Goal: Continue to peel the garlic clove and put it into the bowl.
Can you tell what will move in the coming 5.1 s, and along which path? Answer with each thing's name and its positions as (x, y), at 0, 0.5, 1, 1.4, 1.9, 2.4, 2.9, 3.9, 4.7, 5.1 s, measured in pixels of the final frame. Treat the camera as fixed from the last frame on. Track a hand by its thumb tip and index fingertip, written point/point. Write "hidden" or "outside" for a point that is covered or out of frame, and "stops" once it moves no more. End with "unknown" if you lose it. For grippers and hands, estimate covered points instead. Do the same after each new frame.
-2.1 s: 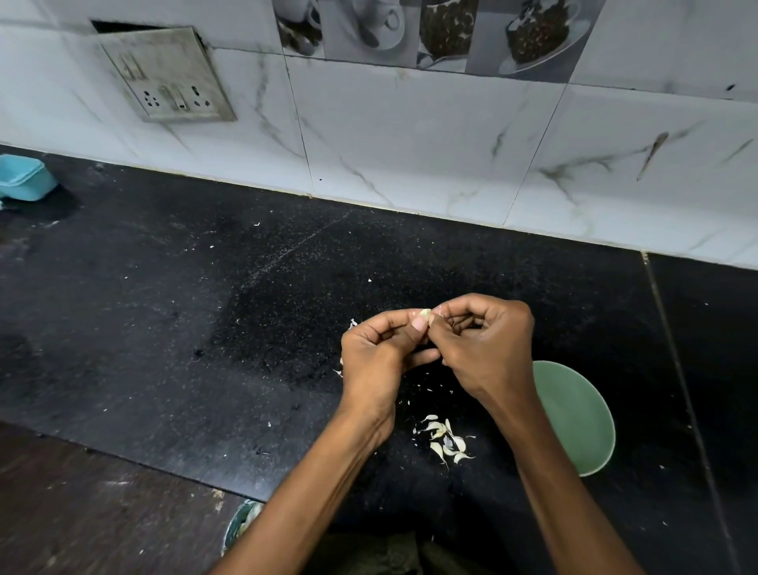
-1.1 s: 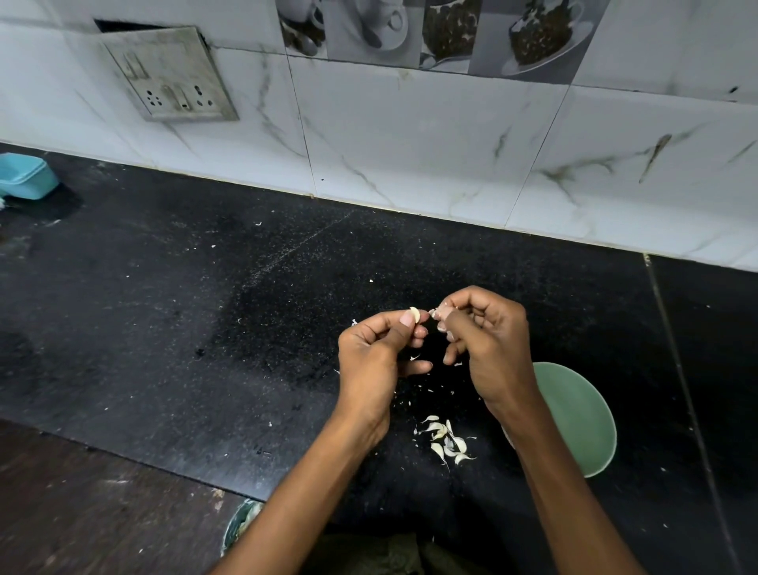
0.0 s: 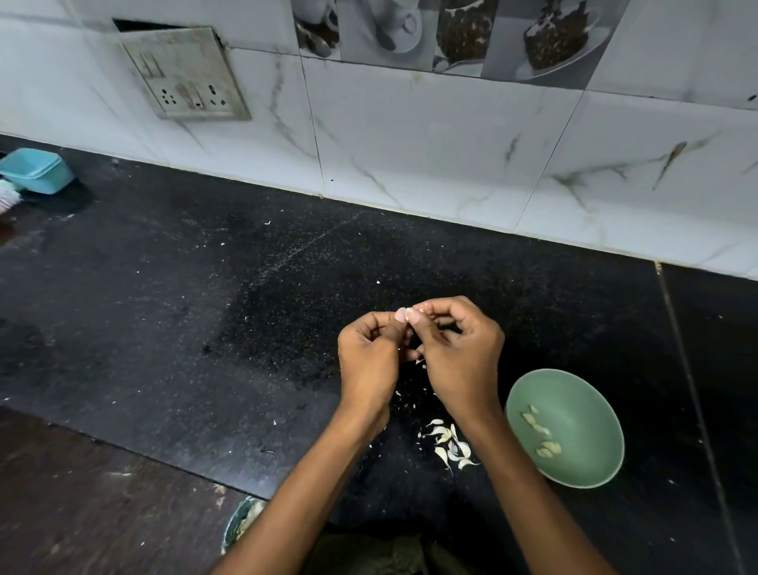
small garlic clove: (406, 313) (401, 318) (404, 319) (414, 305) (418, 304) (417, 310) (422, 314) (426, 313) (421, 312) (420, 317)
left hand: (400, 315)/(412, 328) (390, 318)/(404, 322) (395, 323)/(403, 329) (401, 302)/(414, 309) (415, 308)/(415, 299) (409, 311)/(410, 305) (392, 319)/(408, 315) (387, 323)/(411, 312) (414, 314)/(419, 314) (413, 321)/(416, 320)
right hand: (412, 312)/(417, 314) (412, 325)/(409, 319) (416, 323)/(410, 320) (421, 307)/(423, 302) (434, 304)/(425, 303) (428, 310)/(420, 310) (425, 314)/(420, 318) (430, 316)/(425, 316) (421, 315)/(431, 312) (416, 320)/(426, 324)

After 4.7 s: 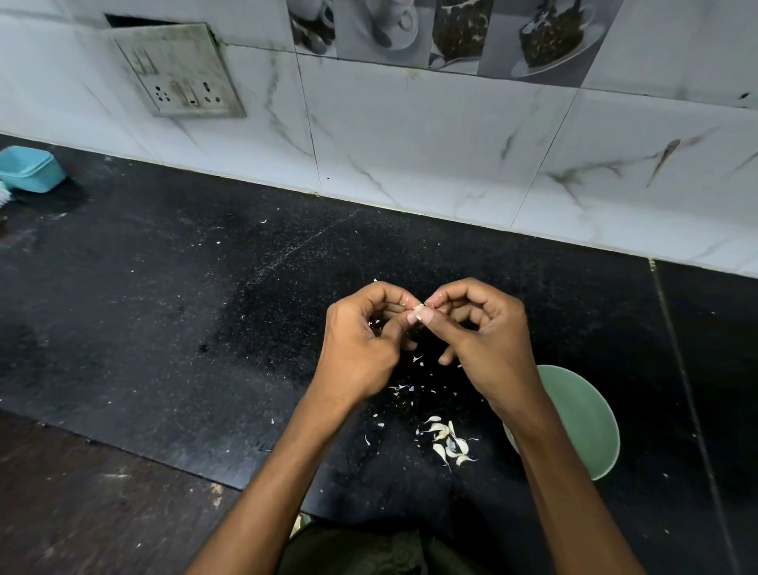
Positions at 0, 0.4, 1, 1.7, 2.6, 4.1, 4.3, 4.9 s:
left hand: (412, 311)/(417, 311) (411, 318)/(415, 317) (414, 315)/(413, 311) (417, 321)/(421, 319) (427, 327)/(442, 320) (412, 310)/(416, 302) (406, 314)/(418, 305) (420, 308)/(420, 297)
right hand: (419, 312)/(429, 309) (415, 317)/(424, 321) (418, 305)/(427, 311) (416, 309)/(425, 312) (422, 303)/(427, 312) (433, 302)/(425, 304) stops

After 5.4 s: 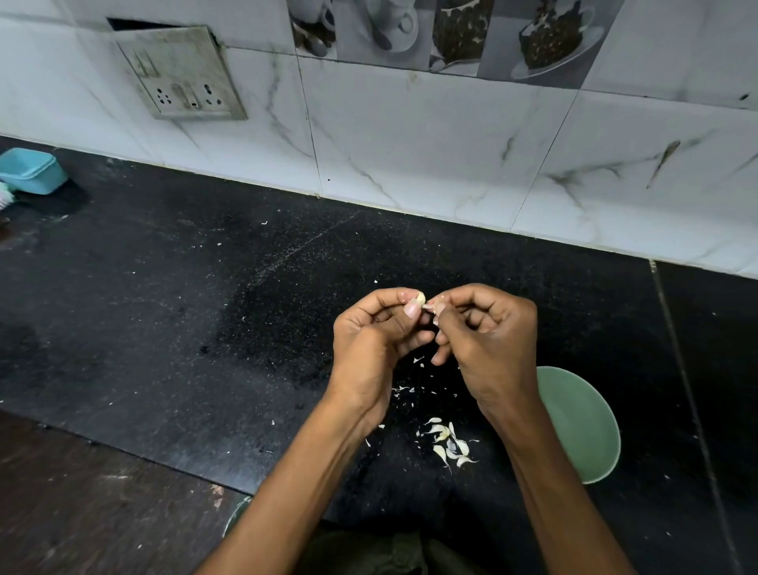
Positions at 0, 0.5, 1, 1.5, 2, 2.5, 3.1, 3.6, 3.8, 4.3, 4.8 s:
small garlic clove: (420, 299) (419, 296) (422, 304) (422, 305) (427, 312) (428, 312) (412, 304) (395, 316) (391, 324) (393, 341) (429, 351)
left hand: (419, 308)/(424, 300) (419, 303)/(421, 296) (417, 309)/(420, 300) (415, 309)/(419, 301) (416, 312)/(422, 308) (420, 308)/(423, 308) (409, 302)/(426, 296) (395, 317)/(401, 301) (392, 331)/(390, 307) (393, 342)/(387, 326) (416, 357)/(413, 340)
right hand: (439, 305)/(434, 307) (432, 300)/(428, 300) (427, 303)/(426, 303) (430, 305)/(427, 308) (425, 311)/(430, 315) (430, 308)/(429, 314) (446, 303)/(436, 309) (414, 310)/(419, 323) (410, 328)/(393, 316) (392, 322)/(394, 327) (433, 346)/(437, 333)

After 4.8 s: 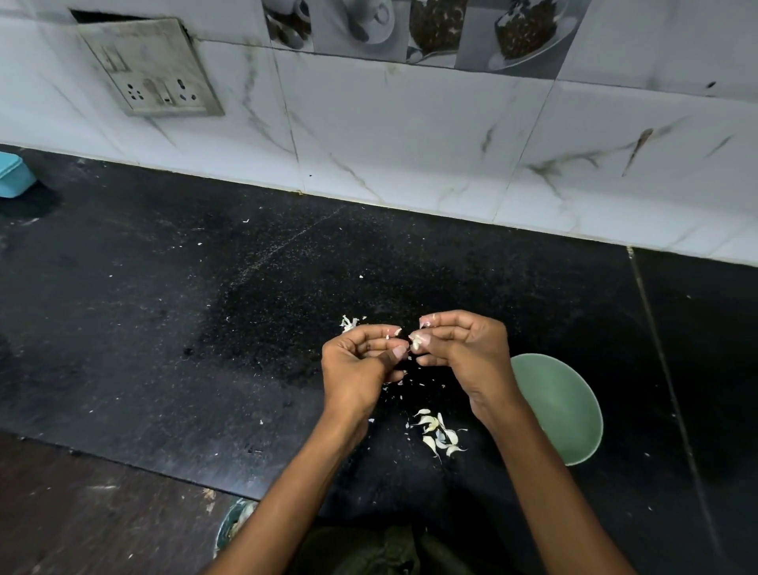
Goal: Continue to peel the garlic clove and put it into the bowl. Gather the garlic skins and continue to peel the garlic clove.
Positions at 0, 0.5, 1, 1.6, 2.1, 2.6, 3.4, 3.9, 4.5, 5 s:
small garlic clove: (416, 344) (516, 395) stops
garlic clove: hidden hidden hidden hidden hidden hidden (427, 417) (421, 397) (409, 385) (391, 377)
left hand: (402, 349)/(398, 333) (452, 393)/(454, 380) (418, 346)/(443, 361) (339, 294)/(370, 309) (333, 306)/(348, 297) (386, 392)/(398, 379) (399, 422)/(414, 418) (419, 391)/(423, 393) (409, 375)/(413, 386) (397, 383)/(402, 388)
right hand: (419, 338)/(423, 325) (529, 383)/(528, 369) (438, 351)/(426, 343) (369, 365)/(374, 336) (387, 359)/(398, 334) (452, 419)/(440, 392) (439, 432)/(428, 401) (428, 400)/(431, 384) (407, 395)/(408, 372) (394, 376)/(409, 376)

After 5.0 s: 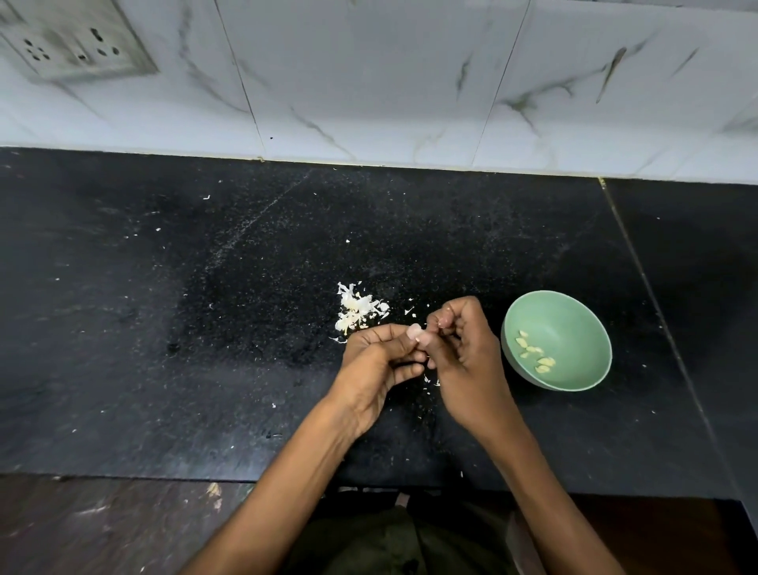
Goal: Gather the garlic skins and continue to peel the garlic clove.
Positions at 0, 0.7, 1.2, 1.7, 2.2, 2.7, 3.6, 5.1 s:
garlic clove: (415, 331) (396, 307) (395, 285) (398, 300) (403, 296) (391, 297) (391, 301) (403, 293)
left hand: (419, 337)/(427, 340) (394, 326)/(409, 316) (385, 277)/(391, 283) (392, 289)/(396, 302) (388, 286)/(391, 295) (384, 278)/(387, 298) (391, 287)/(390, 308) (393, 283)/(397, 281)
right hand: (418, 330)/(436, 326) (412, 310)/(410, 305) (400, 291)/(396, 285) (395, 301)/(396, 296) (398, 298)/(387, 304) (396, 299)/(401, 282) (395, 316)/(401, 326) (411, 291)/(406, 290)

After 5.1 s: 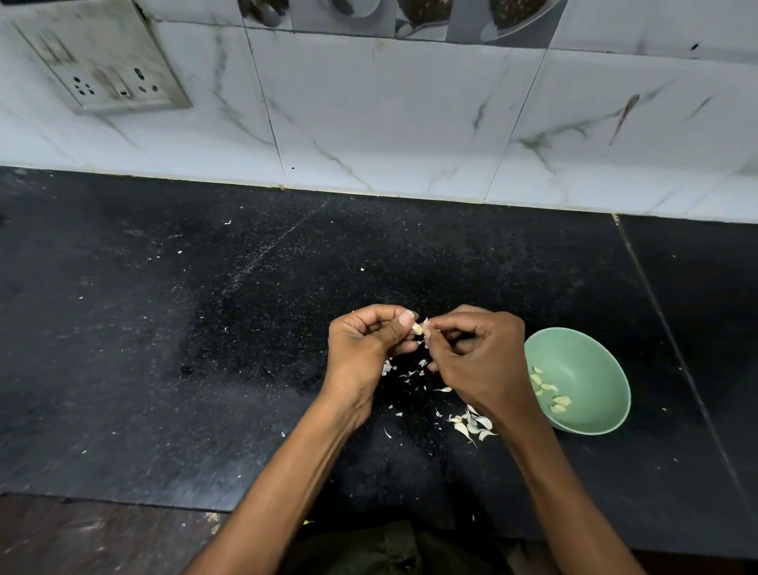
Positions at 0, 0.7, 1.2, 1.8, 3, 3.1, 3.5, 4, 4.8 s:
garlic clove: (419, 328) (422, 332) (424, 326) (421, 326) (379, 356) (384, 356) (446, 374) (544, 373) (559, 380)
left hand: (410, 318)/(414, 317) (413, 323)/(418, 318) (418, 320)/(419, 310) (417, 331)/(414, 315) (376, 360)/(371, 345) (382, 360)/(375, 345) (438, 375)/(423, 347) (458, 400)/(463, 386) (421, 412)/(432, 400)
right hand: (428, 327)/(422, 326) (427, 327)/(426, 332) (426, 325)/(422, 331) (422, 325)/(419, 337) (397, 338)/(415, 337) (407, 342)/(413, 334) (447, 361)/(453, 353) (547, 374)/(551, 359) (479, 419)/(471, 401)

